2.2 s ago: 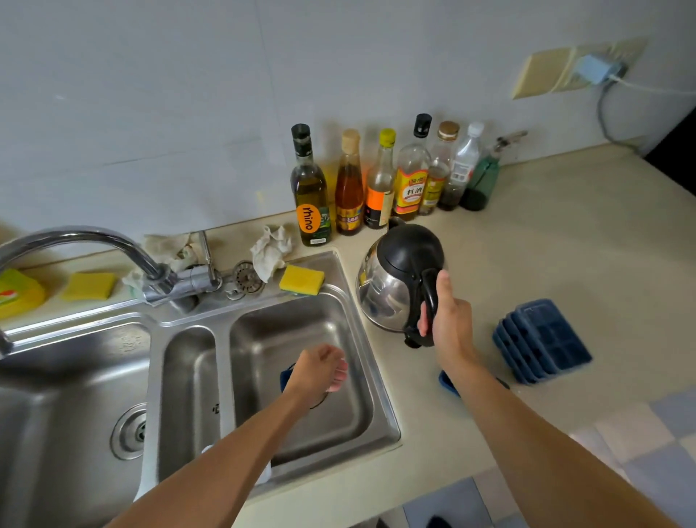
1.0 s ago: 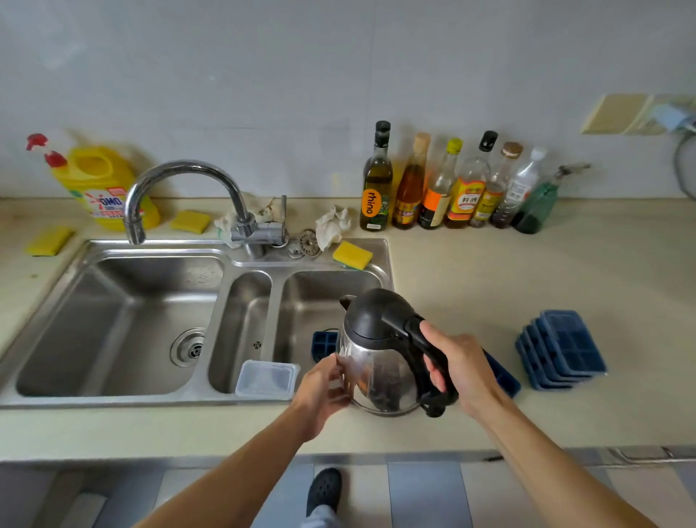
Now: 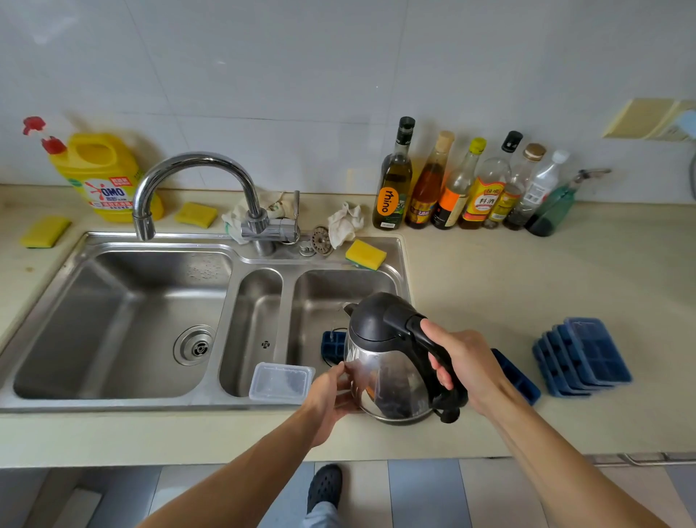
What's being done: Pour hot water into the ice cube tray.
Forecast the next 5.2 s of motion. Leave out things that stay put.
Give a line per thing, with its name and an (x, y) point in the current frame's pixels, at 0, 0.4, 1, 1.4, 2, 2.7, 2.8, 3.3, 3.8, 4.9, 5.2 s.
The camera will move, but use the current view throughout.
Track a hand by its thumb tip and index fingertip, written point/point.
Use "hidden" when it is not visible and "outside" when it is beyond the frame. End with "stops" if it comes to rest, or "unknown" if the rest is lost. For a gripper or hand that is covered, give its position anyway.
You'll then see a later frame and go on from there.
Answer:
steel kettle with black handle: (394, 359) (392, 360) (396, 362) (401, 366) (418, 369) (420, 362) (420, 360) (419, 348) (444, 302) (470, 262) (470, 262)
left hand: (344, 367)/(363, 376) (342, 367)/(358, 376) (346, 373)/(359, 380) (352, 377)/(364, 386) (371, 377)/(385, 386) (371, 367)/(383, 375) (370, 365)/(383, 373) (366, 349)/(381, 357) (409, 270)/(420, 266) (347, 303)/(349, 307) (264, 365)/(265, 368)
right hand: (422, 323)/(431, 364) (419, 324)/(429, 366) (425, 326)/(440, 371) (433, 333)/(449, 379) (458, 337)/(472, 386) (462, 325)/(473, 372) (461, 322)/(471, 370) (468, 318)/(469, 361) (499, 279)/(480, 317) (409, 296)/(418, 311) (323, 368)/(328, 374)

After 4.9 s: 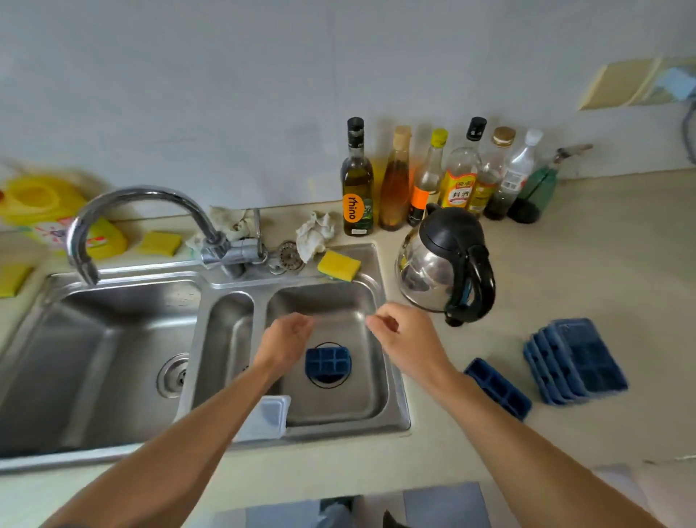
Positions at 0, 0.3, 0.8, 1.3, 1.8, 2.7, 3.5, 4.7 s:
blue ice cube tray: (327, 363) (327, 363) (327, 363) (327, 363) (327, 363) (327, 361) (328, 337) (345, 273)
clear plastic tray lid: (259, 418) (259, 418) (251, 415) (322, 359) (326, 361) (328, 362) (329, 337) (346, 272)
left hand: (312, 328)/(314, 331) (229, 405)/(232, 406) (210, 413)/(215, 415) (291, 357)/(296, 349) (303, 360)/(302, 357) (303, 352)/(305, 354) (307, 293)/(311, 311) (328, 229)/(329, 257)
right hand: (368, 320)/(378, 336) (291, 401)/(299, 407) (275, 405)/(286, 416) (346, 359)/(346, 354) (343, 363)/(343, 361) (346, 361)/(343, 364) (351, 298)/(357, 322) (356, 206)/(347, 248)

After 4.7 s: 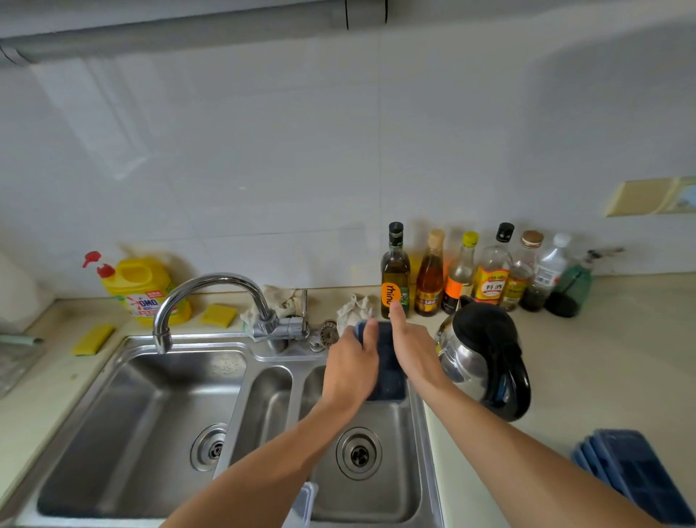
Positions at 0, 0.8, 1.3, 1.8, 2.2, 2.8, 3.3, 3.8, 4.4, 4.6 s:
blue ice cube tray: (383, 361) (354, 317) (343, 313) (356, 351) (370, 371) (532, 436) (662, 468) (645, 467) (652, 472) (652, 472)
clear plastic tray lid: (383, 359) (354, 315) (343, 311) (357, 349) (371, 368) (532, 431) (663, 464) (646, 463) (654, 468) (654, 468)
left hand: (369, 321)/(369, 344) (342, 277)/(342, 292) (331, 274)/(333, 286) (344, 313)/(355, 333) (359, 355)/(364, 374) (518, 411)/(521, 439) (653, 478)/(656, 473) (632, 482)/(627, 462) (521, 484)/(506, 465) (514, 491)/(505, 472)
right hand: (395, 301)/(385, 337) (363, 338)/(358, 332) (346, 337)/(343, 322) (360, 337)/(357, 339) (374, 358)/(373, 367) (554, 433)/(553, 437) outside/(686, 480) (687, 495)/(679, 491) outside outside

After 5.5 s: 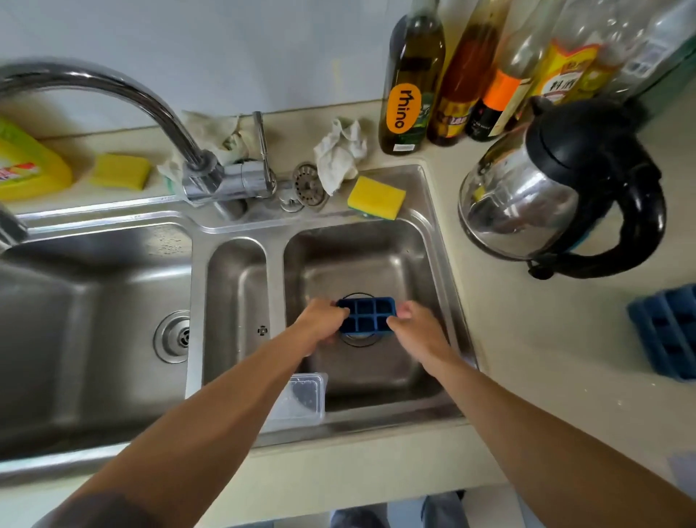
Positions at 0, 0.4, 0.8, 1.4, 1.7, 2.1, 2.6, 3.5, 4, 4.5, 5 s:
steel kettle with black handle: (555, 187) (555, 187) (555, 187) (542, 193) (545, 200) (554, 278) (564, 376) (455, 373) (441, 366) (440, 368) (447, 376)
left hand: (345, 310)/(348, 313) (340, 314)/(341, 318) (352, 293)/(359, 298) (429, 295)/(438, 308) (431, 294)/(440, 305) (450, 312)/(462, 324) (449, 377)/(455, 376) (374, 381)/(403, 393) (362, 377)/(391, 392) (361, 379)/(388, 388) (369, 392)/(395, 401)
right hand: (390, 318)/(387, 309) (386, 322)/(376, 313) (466, 280)/(458, 284) (664, 177)/(607, 226) (667, 181)/(604, 245) (679, 295)/(635, 350) outside (565, 398)/(580, 484) (515, 372)/(542, 458) (508, 371)/(537, 456) (522, 385)/(554, 470)

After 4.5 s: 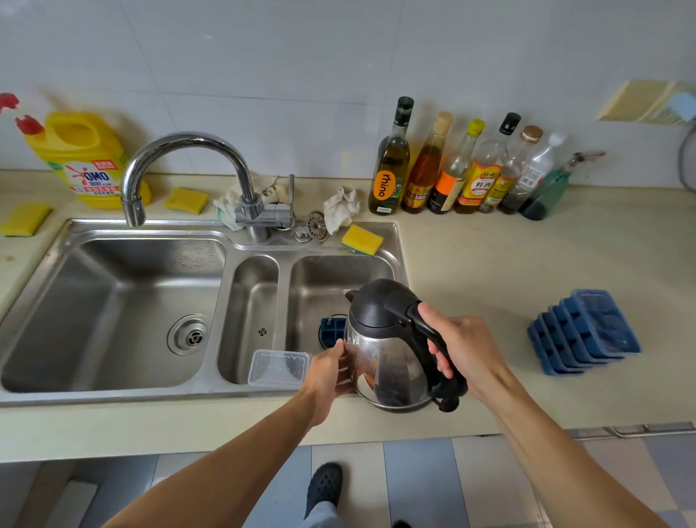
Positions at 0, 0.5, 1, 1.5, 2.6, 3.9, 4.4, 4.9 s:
steel kettle with black handle: (394, 345) (397, 350) (406, 352) (420, 354) (419, 341) (416, 333) (449, 282) (467, 256)
left hand: (339, 346)/(357, 357) (344, 353)/(361, 362) (352, 352)/(370, 364) (364, 352)/(379, 362) (363, 337)/(378, 346) (363, 318)/(373, 329) (424, 258)/(433, 251) (453, 242)/(457, 226)
right hand: (419, 305)/(430, 349) (424, 309)/(438, 355) (437, 312)/(446, 358) (454, 314)/(464, 363) (454, 296)/(464, 344) (465, 301)/(462, 347) (501, 261)/(482, 297) (513, 242)/(497, 271)

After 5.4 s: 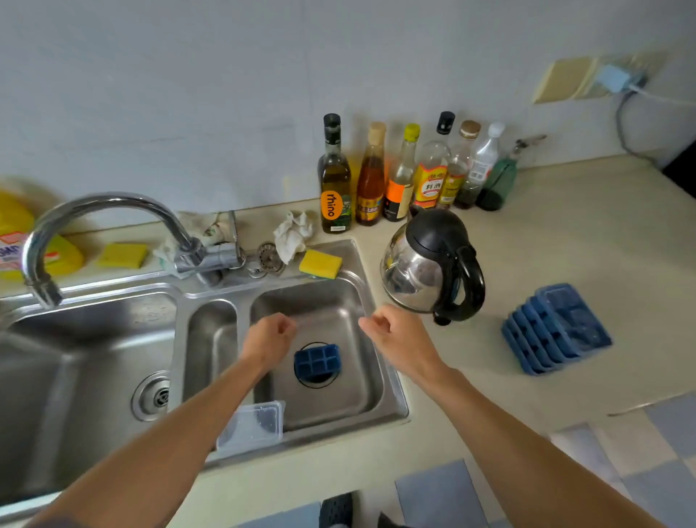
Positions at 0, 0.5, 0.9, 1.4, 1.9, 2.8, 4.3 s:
blue ice cube tray: (316, 361) (316, 361) (316, 361) (316, 361) (316, 362) (302, 307) (321, 246)
clear plastic tray lid: (250, 427) (253, 428) (311, 364) (317, 360) (316, 361) (302, 305) (322, 242)
left hand: (294, 326)/(296, 335) (222, 427)/(224, 432) (285, 364)/(286, 365) (297, 369)/(299, 362) (293, 364)/(299, 366) (285, 261)/(277, 291) (286, 217)/(306, 261)
right hand: (359, 320)/(371, 332) (278, 413)/(285, 421) (336, 360)/(332, 358) (340, 359)/(341, 353) (341, 359)/(336, 358) (321, 304)/(320, 318) (333, 221)/(340, 237)

